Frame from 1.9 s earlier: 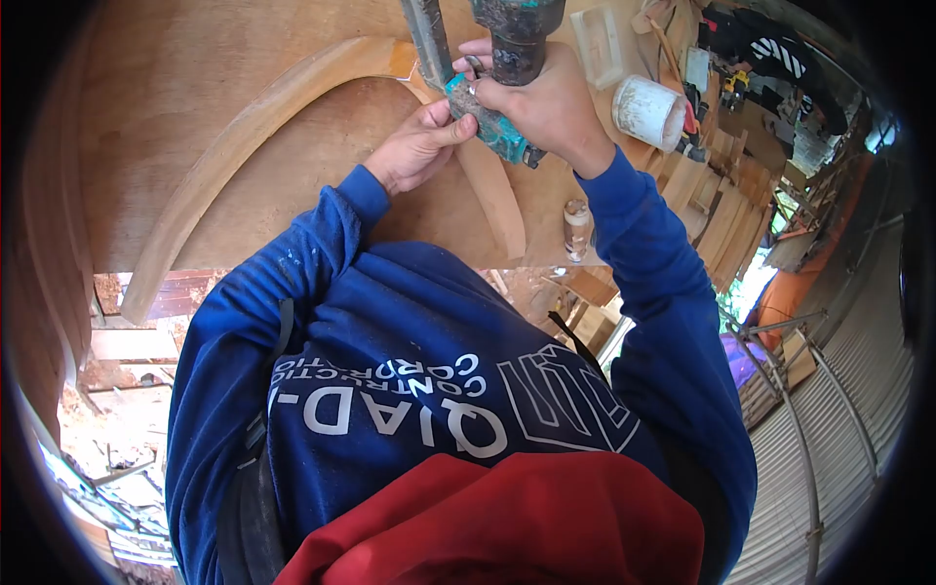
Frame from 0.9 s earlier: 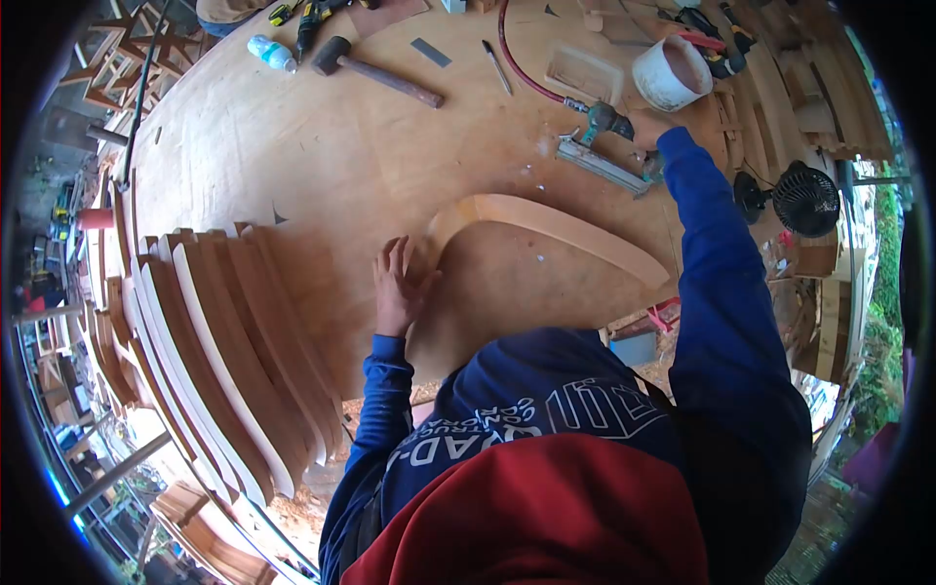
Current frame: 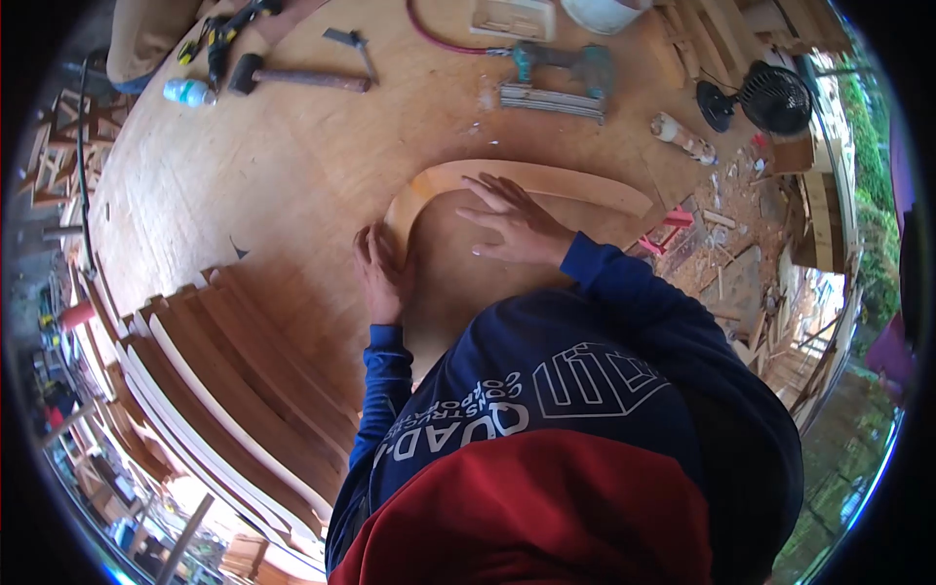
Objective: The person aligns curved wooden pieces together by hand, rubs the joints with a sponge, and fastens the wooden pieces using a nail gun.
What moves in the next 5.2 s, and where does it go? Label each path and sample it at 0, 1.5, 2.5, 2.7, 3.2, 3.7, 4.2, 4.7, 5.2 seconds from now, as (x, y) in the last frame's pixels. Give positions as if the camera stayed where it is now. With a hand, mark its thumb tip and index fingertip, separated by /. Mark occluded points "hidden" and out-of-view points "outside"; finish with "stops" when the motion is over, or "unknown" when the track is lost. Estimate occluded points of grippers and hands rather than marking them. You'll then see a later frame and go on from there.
blue sponge: hidden hidden outside outside outside outside (642, 17) (678, 48) (715, 88)
left hand: (412, 251)/(375, 223) (477, 308)/(443, 334) (458, 313)/(419, 339) (451, 315)/(414, 338) (449, 313)/(415, 334) (450, 314)/(419, 330) (451, 314)/(423, 325) (451, 311)/(426, 325) (484, 244)/(456, 228)
right hand: (483, 245)/(468, 205) outside outside outside outside outside outside outside (732, 73)/(713, 65)

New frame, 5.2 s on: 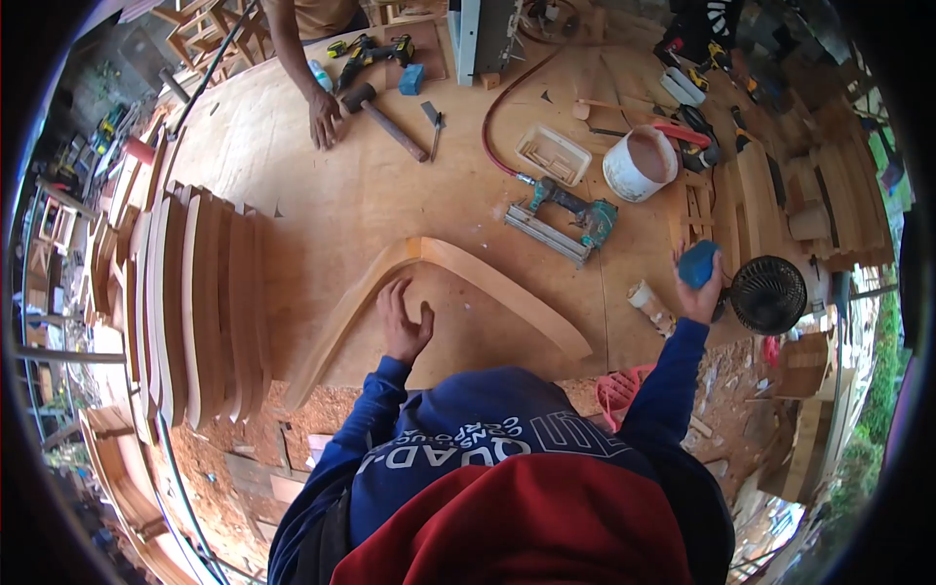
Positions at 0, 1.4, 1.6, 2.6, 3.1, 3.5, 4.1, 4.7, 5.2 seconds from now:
teal pneumatic nail gun: (563, 221) (697, 56) outside hidden hidden hidden hidden hidden hidden
blue sponge: (696, 265) (603, 323) (603, 322) (611, 314) (607, 320) (545, 274) (422, 202) (410, 241) (522, 265)
left hand: (425, 303)/(410, 278) (679, 36)/(670, 22) outside outside (475, 58)/(471, 50) (372, 292)/(351, 258) (376, 290)/(359, 266) stops
right hand: (718, 253)/(702, 243) (612, 320)/(608, 303) (615, 319)/(605, 301) (629, 312)/(602, 298) (627, 313)/(601, 299) (534, 268)/(547, 243) (424, 219)/(419, 199) (418, 255)/(410, 232) (515, 276)/(536, 242)

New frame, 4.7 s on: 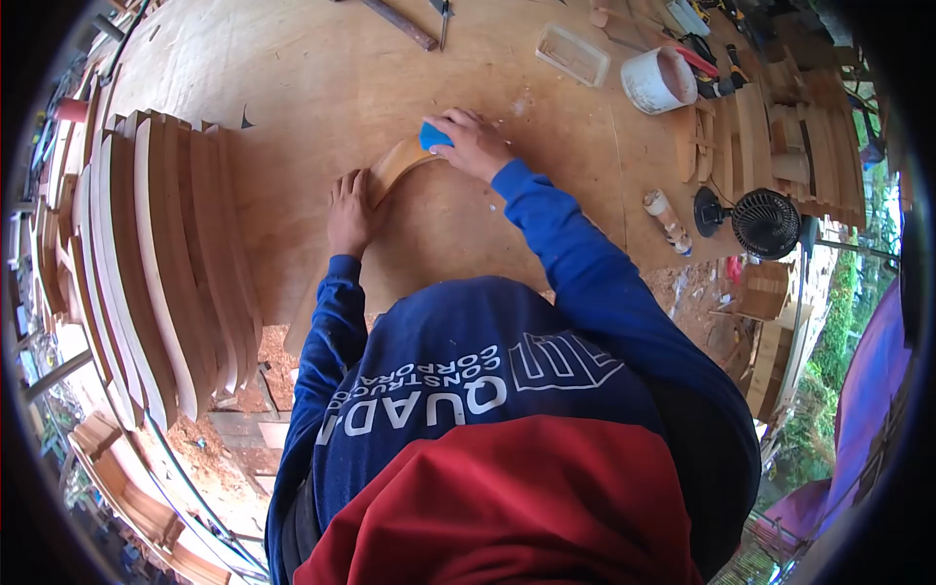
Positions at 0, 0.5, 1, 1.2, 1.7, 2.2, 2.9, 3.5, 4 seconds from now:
blue sponge: (434, 136) (562, 166) (611, 198) (594, 192) stops
left hand: (386, 197)/(365, 170) (387, 199)/(365, 172) (387, 201)/(363, 173) (386, 203)/(361, 174) (384, 203)/(363, 174) (527, 238)/(520, 191) (668, 534)/(657, 518) (441, 183)/(419, 137) (210, 26)/(814, 290)
right hand: (444, 152)/(435, 126) (554, 177)/(578, 143) (601, 201)/(625, 185) (588, 197)/(612, 180) (583, 195)/(606, 178) (583, 195)/(608, 178) (584, 195)/(609, 180) (588, 194)/(617, 179) (591, 194)/(618, 181)

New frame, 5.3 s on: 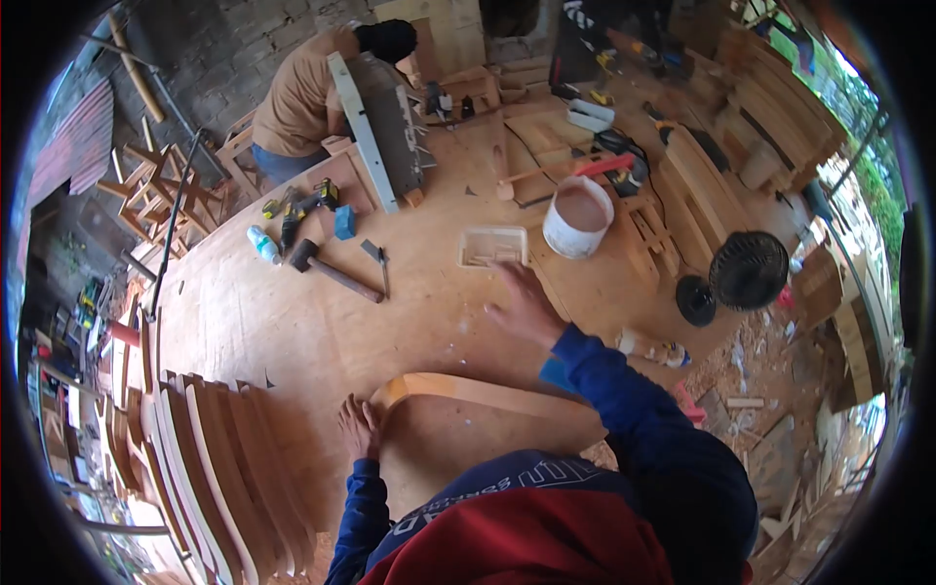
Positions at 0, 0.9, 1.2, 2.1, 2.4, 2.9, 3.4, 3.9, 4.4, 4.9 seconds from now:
left hand: (361, 405)/(345, 397) (360, 404)/(348, 399) (360, 404)/(348, 400) (362, 408)/(357, 409) (363, 407)/(361, 409) (363, 406)/(360, 410) (363, 406)/(363, 412) (362, 407)/(359, 408) (360, 406)/(357, 409) (360, 407)/(347, 402)
right hand: (493, 301)/(494, 258) (525, 77)/(529, 78) (567, 111)/(560, 121) (560, 259)/(564, 253) (566, 333)/(573, 320) (563, 342)/(574, 326) (576, 339)/(578, 328) (559, 307)/(561, 289) (392, 250)/(388, 209) (382, 335)/(355, 315)

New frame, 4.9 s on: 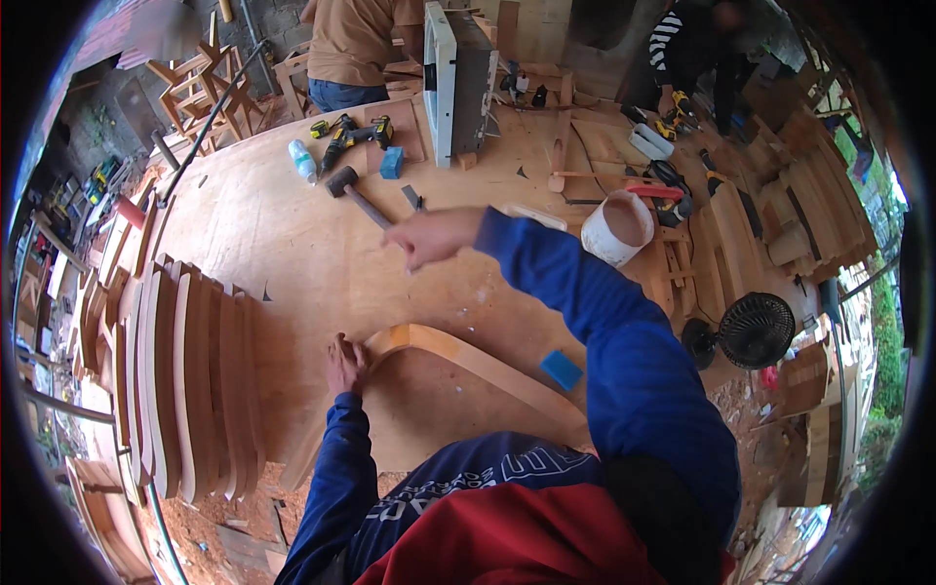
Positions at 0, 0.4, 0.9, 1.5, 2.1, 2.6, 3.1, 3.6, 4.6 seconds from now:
left hand: (356, 344)/(343, 336) (354, 345)/(342, 336) (352, 344)/(344, 338) (353, 345)/(346, 341) (354, 343)/(346, 340) (353, 342)/(345, 337) (354, 344)/(344, 335) (386, 332)/(376, 316) (336, 355)/(323, 348)
right hand: (413, 273)/(390, 247) (517, 474)/(487, 459) (556, 498)/(525, 492) (579, 511)/(552, 504) (608, 506)/(557, 506) (595, 471)/(510, 449) (516, 355)/(513, 328) (498, 386)/(498, 367) (560, 241)/(559, 227)

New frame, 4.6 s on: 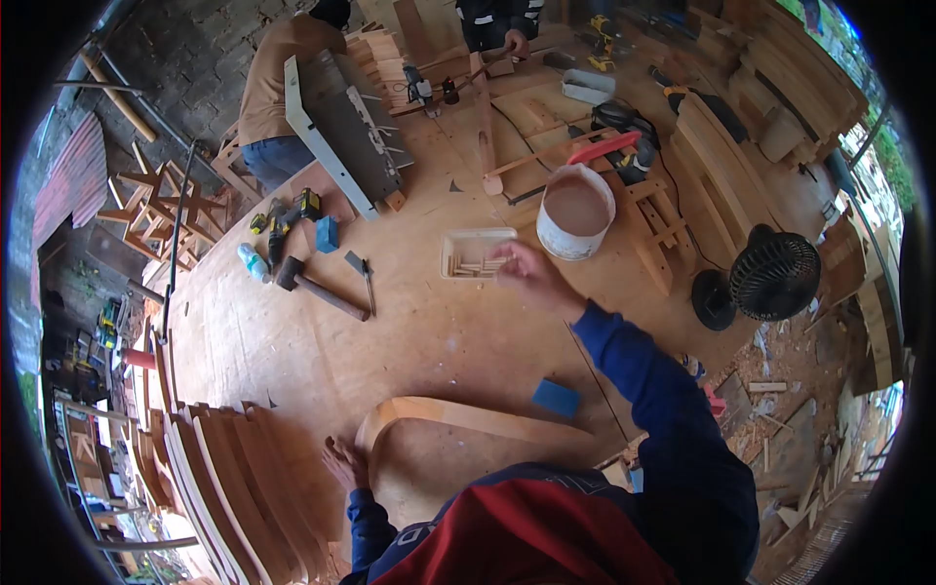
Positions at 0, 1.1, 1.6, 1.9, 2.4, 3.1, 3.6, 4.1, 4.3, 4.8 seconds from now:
left hand: (342, 443)/(330, 439) (342, 439)/(336, 441) (341, 440)/(339, 443) (341, 444)/(337, 445) (342, 441)/(341, 445) (348, 443)/(336, 439) outside outside unknown
right hand: (493, 277)/(489, 259) (461, 167)/(472, 140) (525, 120)/(535, 109) (537, 111)/(542, 109) (532, 101)/(545, 86) (553, 186)/(551, 158) (618, 390)/(618, 368) (592, 413)/(591, 391) (589, 409)/(586, 386) (587, 409)/(585, 384)

